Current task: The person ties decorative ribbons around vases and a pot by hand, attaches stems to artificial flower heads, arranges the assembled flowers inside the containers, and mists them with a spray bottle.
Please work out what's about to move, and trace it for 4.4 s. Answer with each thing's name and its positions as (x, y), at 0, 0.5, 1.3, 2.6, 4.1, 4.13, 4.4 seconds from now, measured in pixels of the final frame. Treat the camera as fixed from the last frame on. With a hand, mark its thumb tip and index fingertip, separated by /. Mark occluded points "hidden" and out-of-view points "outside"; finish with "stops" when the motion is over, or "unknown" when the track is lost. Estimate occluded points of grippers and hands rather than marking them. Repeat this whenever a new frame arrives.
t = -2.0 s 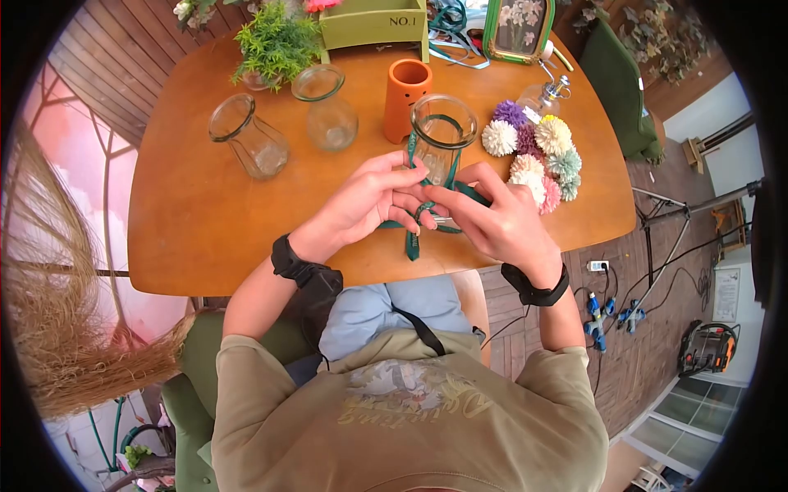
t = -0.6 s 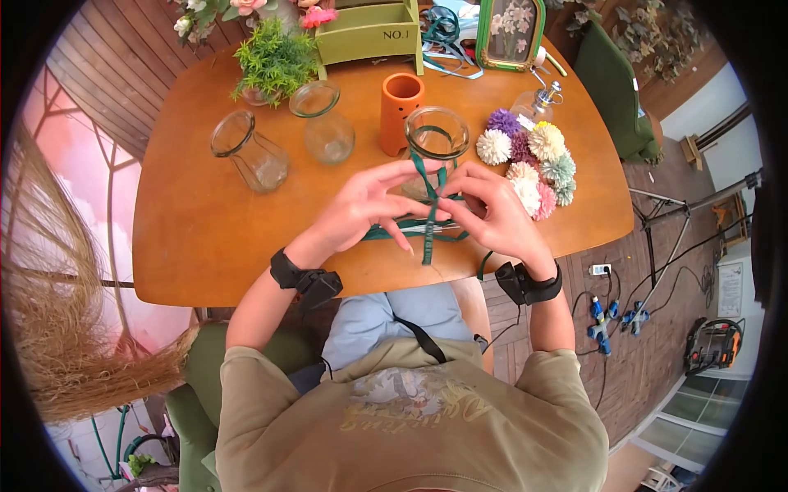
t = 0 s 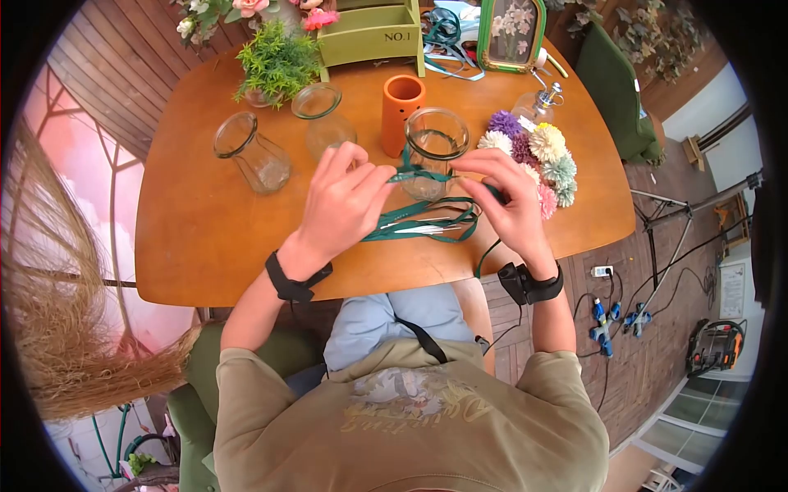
green ribbon: (425, 175) (430, 159) (430, 159) (428, 171) (425, 179) stops
left hand: (388, 185)/(392, 171) (360, 166)/(360, 159) (397, 156)/(384, 166) (417, 177)/(415, 181) (417, 185)/(415, 186) (417, 185)/(415, 185) (415, 189)/(421, 175)
right hand: (464, 184)/(457, 168) (497, 164)/(501, 161) (471, 151)/(474, 159) (448, 181)/(435, 188) (439, 186)/(442, 176) (437, 188)/(440, 179) (433, 197)/(430, 189)

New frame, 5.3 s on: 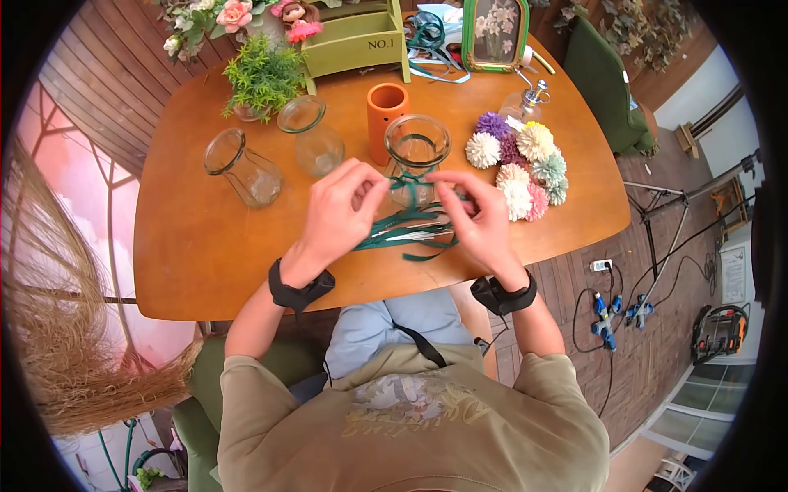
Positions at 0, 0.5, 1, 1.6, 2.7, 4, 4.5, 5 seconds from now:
green ribbon: (409, 181) (417, 175) (417, 173) (417, 175) (419, 191) stops
left hand: (381, 183)/(378, 187) (390, 178)/(384, 179) (383, 178)/(376, 178) (367, 166)/(359, 174) (410, 230)/(403, 228) (413, 228)/(414, 200) (407, 199)/(421, 200) (417, 186)/(423, 192)
right hand: (441, 190)/(434, 180) (451, 180)/(451, 172) (456, 170)/(458, 167) (464, 173)/(467, 174) (425, 223)/(423, 223) (427, 208)/(422, 200) (432, 211)/(430, 199) (435, 202)/(441, 189)

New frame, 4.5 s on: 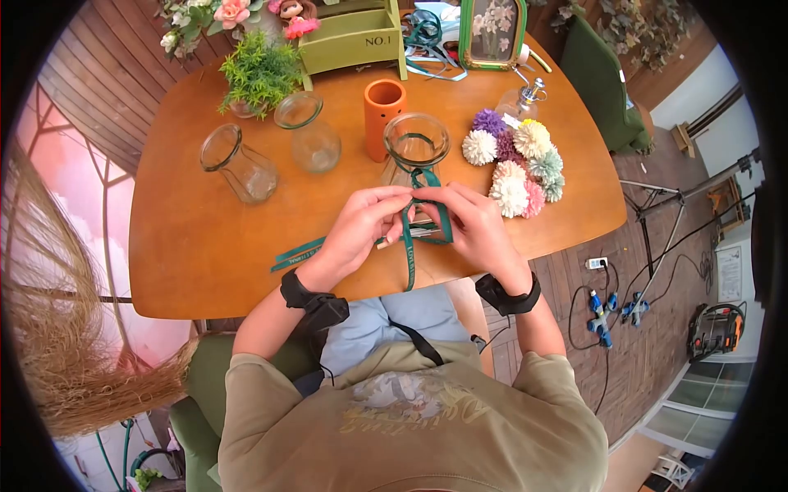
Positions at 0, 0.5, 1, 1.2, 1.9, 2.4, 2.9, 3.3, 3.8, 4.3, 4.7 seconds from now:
green ribbon: (421, 191) (422, 186) (419, 186) (418, 187) (426, 176) (426, 176) (429, 176) (428, 173) (431, 169) (438, 169) (438, 169)
left hand: (405, 195)/(418, 196) (415, 182)/(420, 188) (408, 191)/(411, 184) (409, 203)/(412, 190) (369, 180)/(368, 177) (394, 188)/(393, 186) (381, 183)/(390, 179) (383, 173)/(387, 175) (379, 174)/(386, 175) (380, 235)/(380, 217) (378, 254)/(379, 242)
right hand: (430, 208)/(428, 195) (432, 198)/(438, 185) (427, 203)/(428, 191) (425, 201)/(427, 189) (454, 178)/(474, 140) (450, 170)/(454, 161) (464, 164)/(466, 160) (465, 161)/(469, 135) (472, 151)/(479, 127) (510, 186)/(520, 173) (494, 201)/(508, 181)

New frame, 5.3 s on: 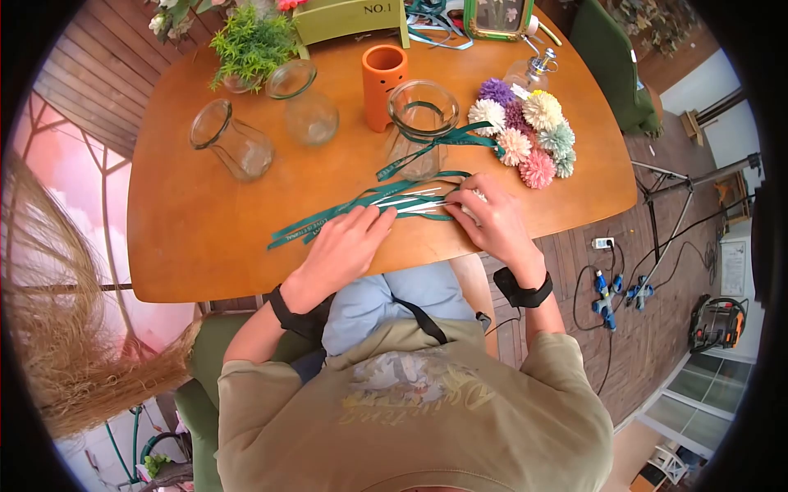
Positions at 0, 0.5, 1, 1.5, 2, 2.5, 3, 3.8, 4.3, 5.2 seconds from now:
white flower head: (473, 203) hidden hidden hidden hidden (456, 200) (478, 147) outside outside outside
bunch of white stems: (417, 203) (417, 203) (417, 203) (394, 208) (391, 208) (360, 217) (369, 140) outside outside outside
left hand: (385, 233)/(389, 213) (383, 235)/(389, 214) (380, 233)/(387, 216) (383, 220)/(387, 209) (383, 213)/(379, 206) (384, 214)/(389, 210) (397, 145)/(404, 153) outside/(357, 0) (343, 14)/(354, 12) (351, 17)/(362, 16)
right hand: (456, 206)/(460, 199) (439, 209)/(445, 203) (434, 212)/(436, 207) (432, 213)/(430, 206) (426, 214)/(420, 205) (419, 204)/(419, 196) (434, 139)/(431, 116) outside outside outside

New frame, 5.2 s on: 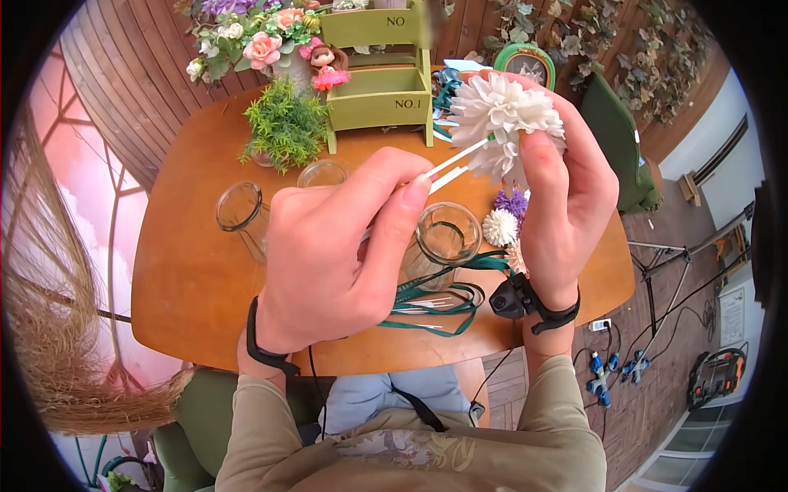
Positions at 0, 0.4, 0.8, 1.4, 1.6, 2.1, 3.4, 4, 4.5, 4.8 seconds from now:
white flower head: (505, 123) (498, 123) (496, 116) (499, 105) (501, 104) (499, 108) (536, 167) (472, 232) (472, 223) (472, 223)
cream flower head: (551, 226) (551, 226) (551, 226) (551, 226) (551, 226) (551, 226) (551, 226) (550, 226) (549, 226) (562, 203)
bunch of white stems: (425, 182) (430, 175) (433, 171) (438, 170) (439, 169) (438, 168) (435, 209) (377, 180) (402, 168) (395, 154)
left hand: (411, 184)/(421, 180) (416, 182)/(425, 177) (415, 176)/(442, 126) (419, 176)/(452, 123) (418, 174)/(452, 122) (416, 173)/(453, 125) (425, 210)/(429, 169) (395, 161)/(401, 152) (408, 157)/(410, 148) (394, 145)/(394, 140)
right hand: (527, 130)/(504, 80) (521, 128)/(497, 80) (525, 121)/(487, 73) (524, 105)/(498, 56) (522, 108)/(496, 59) (525, 109)/(498, 60) (562, 172)/(592, 124) (486, 244)/(497, 198) (546, 233)/(559, 216) (570, 213)/(580, 205)

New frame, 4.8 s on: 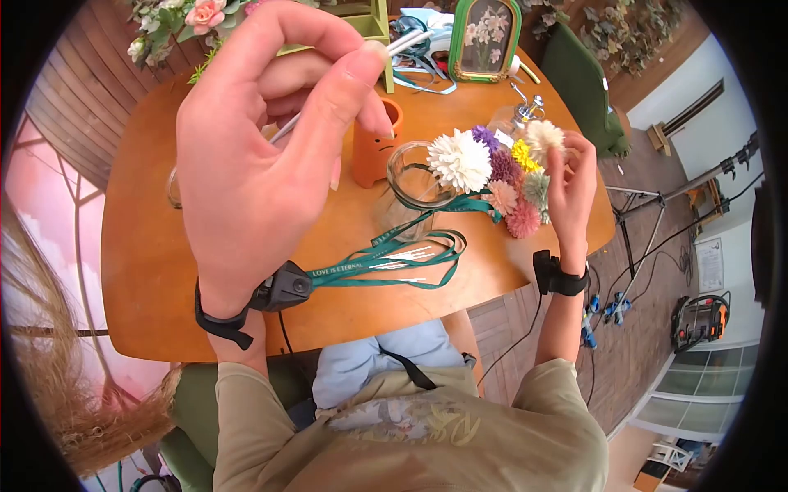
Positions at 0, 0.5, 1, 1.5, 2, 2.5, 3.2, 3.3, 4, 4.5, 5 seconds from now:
cream flower head: (542, 139) outside outside outside outside outside outside outside outside (398, 137) (398, 137)
bunch of white stems: (363, 68) (322, 74) (355, 91) (378, 77) (375, 76) (377, 64) (372, 61) (301, 126) (291, 58) (307, 73) (327, 100)
left hand: (362, 55)/(360, 53) (349, 41)/(339, 51) (376, 48)/(386, 44) (368, 57)/(398, 33) (366, 57)/(393, 29) (362, 56)/(394, 28) (365, 53)/(387, 28) (363, 52)/(378, 32) (293, 34)/(302, 43) (330, 41)/(337, 41) (357, 58)/(359, 45)
right hand: (552, 148)/(561, 140) (546, 16)/outside outside (454, 17)/outside (453, 18)/outside (451, 22)/outside (444, 31)/outside (433, 41)/outside (521, 42)/outside (490, 136)/(501, 98) (496, 209)/(503, 191)

